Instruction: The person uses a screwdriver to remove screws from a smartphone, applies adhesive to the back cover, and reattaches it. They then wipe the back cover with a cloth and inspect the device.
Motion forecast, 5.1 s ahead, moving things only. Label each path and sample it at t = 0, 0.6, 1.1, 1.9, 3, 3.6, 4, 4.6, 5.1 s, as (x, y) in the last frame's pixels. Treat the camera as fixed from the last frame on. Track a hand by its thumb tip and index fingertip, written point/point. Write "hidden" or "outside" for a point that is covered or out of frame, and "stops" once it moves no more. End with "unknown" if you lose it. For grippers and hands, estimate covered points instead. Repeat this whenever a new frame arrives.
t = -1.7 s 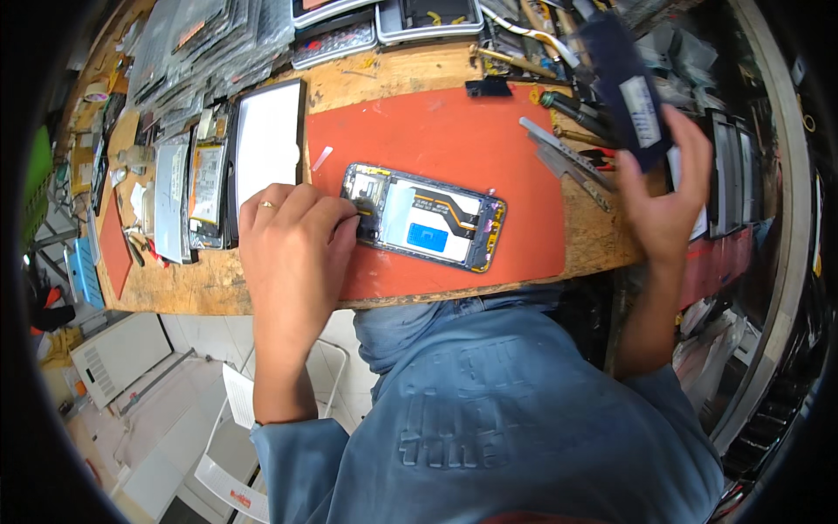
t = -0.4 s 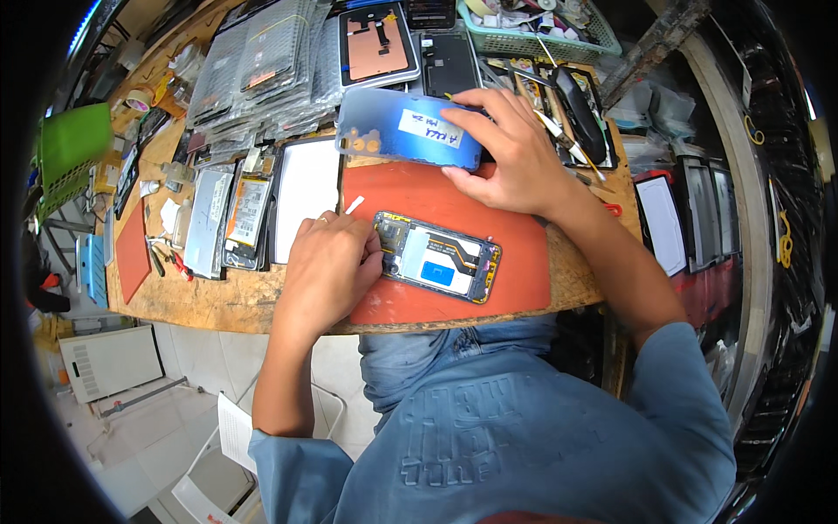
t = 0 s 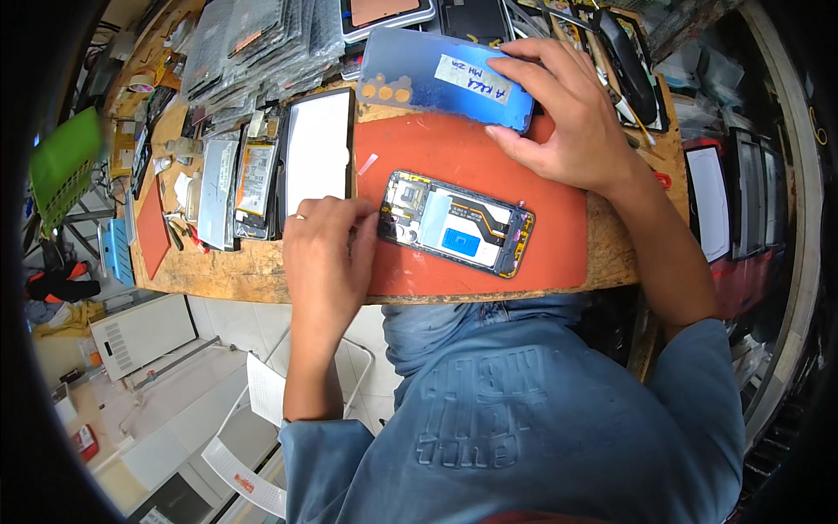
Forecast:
blue phone back cover with handwritten label: (445, 80) (451, 90) (451, 92) (448, 87) (461, 74) stops
left hand: (369, 220)/(366, 214) (383, 225)/(375, 217) (385, 223)/(379, 220) (347, 177)/(339, 159) (365, 83)/(373, 52) (386, 94)/(378, 69) (387, 92)/(386, 72) stops
right hand: (503, 126)/(499, 67) (503, 133)/(495, 75) (501, 135)/(494, 79) (503, 133)/(496, 74) (525, 123)/(513, 63) (534, 120)/(515, 63) stops

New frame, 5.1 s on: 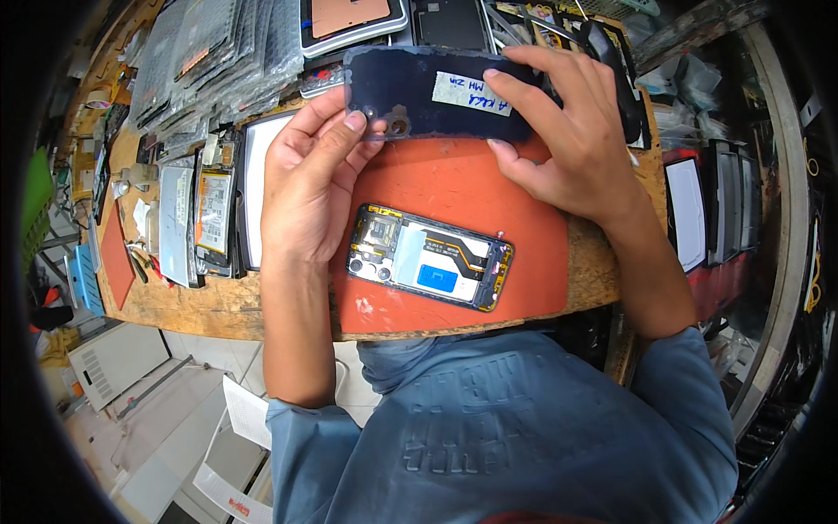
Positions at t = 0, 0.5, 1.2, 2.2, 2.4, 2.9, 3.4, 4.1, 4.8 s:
blue phone back cover with handwritten label: (439, 94) (459, 116) (511, 136) (510, 67) (500, 56) (504, 72) (513, 67) (521, 150) (529, 209)
left hand: (351, 118)/(355, 90) (392, 129)/(387, 93) (401, 169)/(380, 123) (405, 169)/(409, 116) (392, 163)/(397, 108) (407, 156)/(404, 116) (406, 157)/(409, 115) (417, 184)/(417, 158) (407, 192)/(409, 198)
right hand: (510, 140)/(496, 81) (436, 136)/(438, 109) (481, 196)/(470, 175) (479, 156)/(463, 116) (466, 154)/(456, 112) (463, 161)/(456, 125) (477, 156)/(470, 121) (617, 168)/(545, 115) (569, 293)/(575, 202)

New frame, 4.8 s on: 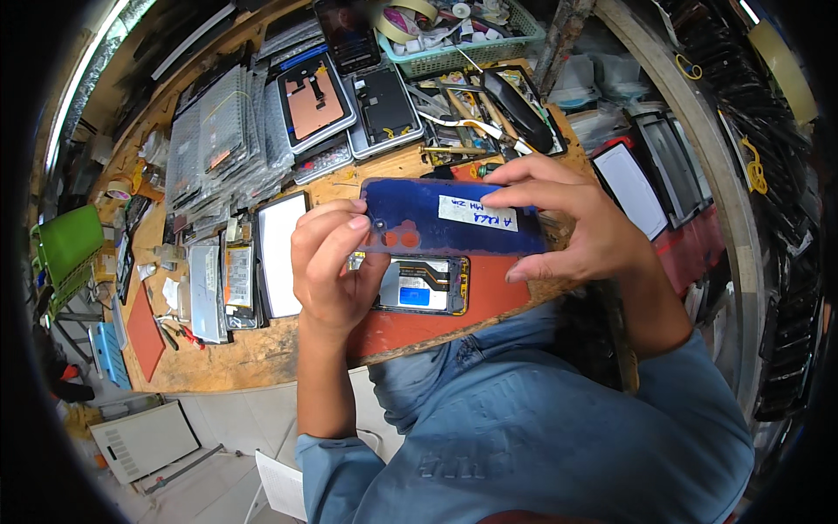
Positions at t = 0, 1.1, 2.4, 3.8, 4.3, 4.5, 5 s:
blue phone back cover with handwritten label: (452, 217) (400, 277) (402, 282) (405, 279) (403, 280) (393, 281) (409, 281)
left hand: (374, 231)/(362, 219) (288, 334)/(284, 320) (389, 328)/(386, 297) (486, 341)/(456, 265) (448, 337)/(403, 281) (500, 319)/(457, 251) (421, 327)/(373, 284)
right hand: (515, 277)/(489, 205) (465, 306)/(439, 264) (461, 335)/(440, 287) (496, 304)/(477, 266) (475, 302)/(462, 263) (507, 242)/(502, 218) (539, 171)/(527, 151)

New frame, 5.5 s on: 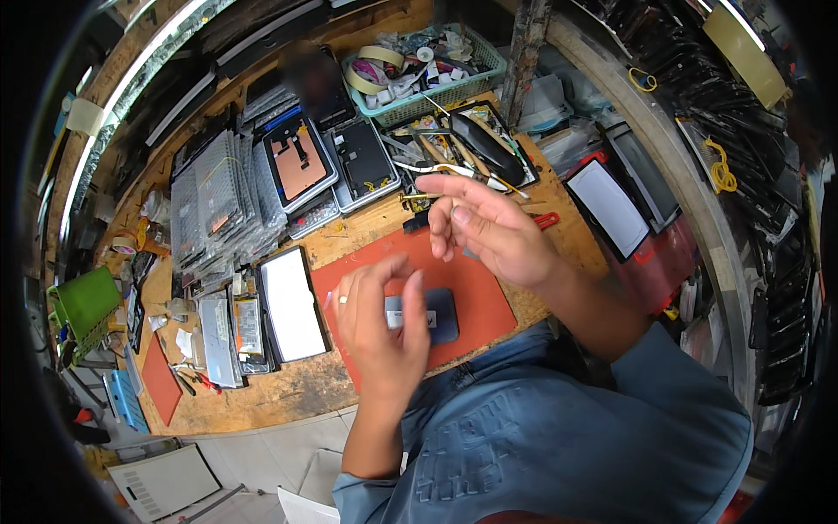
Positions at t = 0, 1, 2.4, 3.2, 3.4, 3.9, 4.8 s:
small white cloth: hidden hidden (344, 204) (425, 138) (425, 155) (363, 228) (168, 274)
left hand: (415, 279)/(405, 267) (255, 429)/(251, 415) (328, 199)/(325, 192) (381, 89)/(365, 67) (426, 144)/(418, 121) (366, 227)/(357, 220) (297, 375)/(285, 372)
right hand: (457, 209)/(418, 183) (404, 75)/(398, 74) (356, 221)/(355, 200) (433, 133)/(421, 131) (423, 150)/(419, 141) (372, 230)/(364, 226) (171, 273)/(168, 264)

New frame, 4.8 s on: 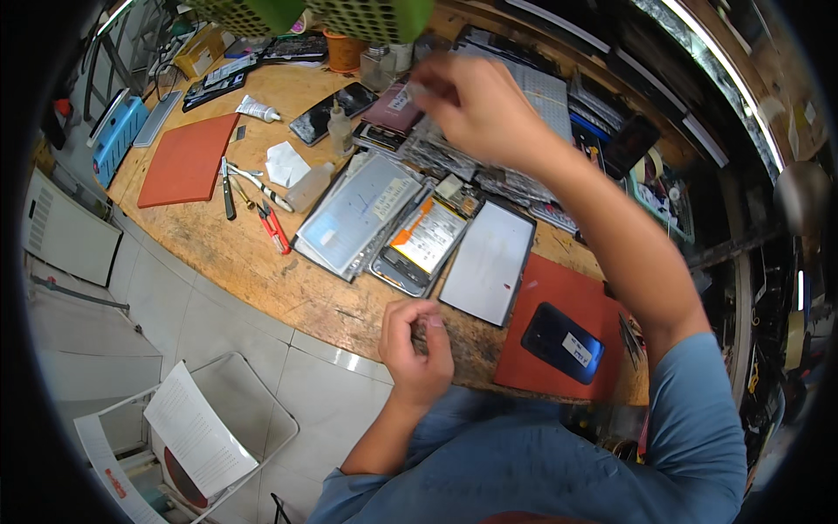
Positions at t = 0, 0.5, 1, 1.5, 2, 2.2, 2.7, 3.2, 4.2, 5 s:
small white cloth: (410, 92) (392, 34) (397, 21) (399, 19) (395, 20) (392, 27) (452, 134) (526, 305) (545, 287) hidden
left hand: (432, 317)/(427, 305) (452, 339)/(455, 330) (460, 346)/(464, 339) (460, 349)/(465, 337) (464, 352)/(469, 343) (458, 355)/(463, 345) (419, 327)/(422, 315) (564, 425)/(579, 372) (557, 413)/(575, 371) (555, 409)/(573, 371)
right hand: (423, 97)/(419, 85) (391, 26)/(391, 17) (396, 25)/(399, 18) (399, 23)/(403, 17) (405, 21)/(408, 17) (408, 24)/(411, 21) (458, 40)/(458, 37) (528, 317)/(529, 312) (548, 296)/(548, 292) (537, 318)/(543, 317)

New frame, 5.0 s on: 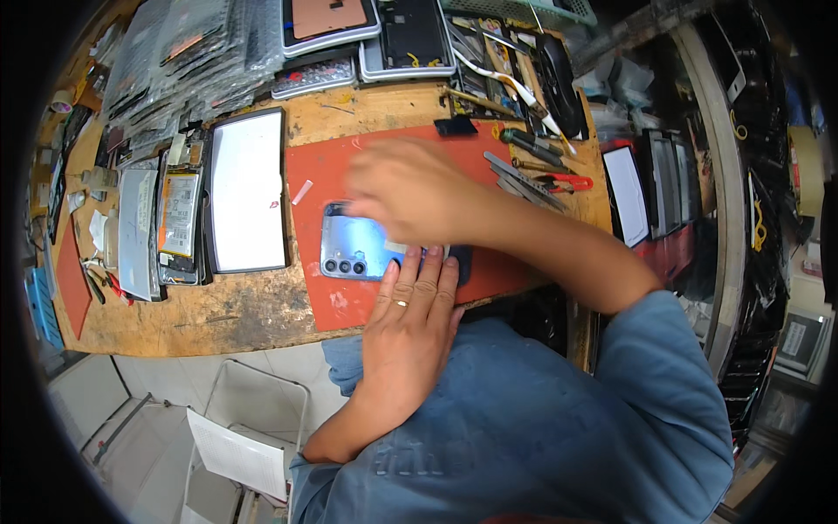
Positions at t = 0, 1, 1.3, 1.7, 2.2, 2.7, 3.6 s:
small white cloth: hidden (462, 256) (461, 280) (404, 275) (331, 267) (347, 261) (434, 216)
left hand: (456, 315)/(451, 262) (411, 308)/(430, 268) (305, 292)/(293, 258) (256, 322)/(252, 304) (234, 319)/(233, 305) (238, 302)/(234, 289) (236, 295)/(234, 286)
right hand: (366, 214)/(380, 206) (464, 257)/(477, 256) (462, 289)/(471, 289) (354, 301)/(359, 295) (362, 274)/(358, 270) (355, 269)/(360, 265) (432, 209)/(450, 209)

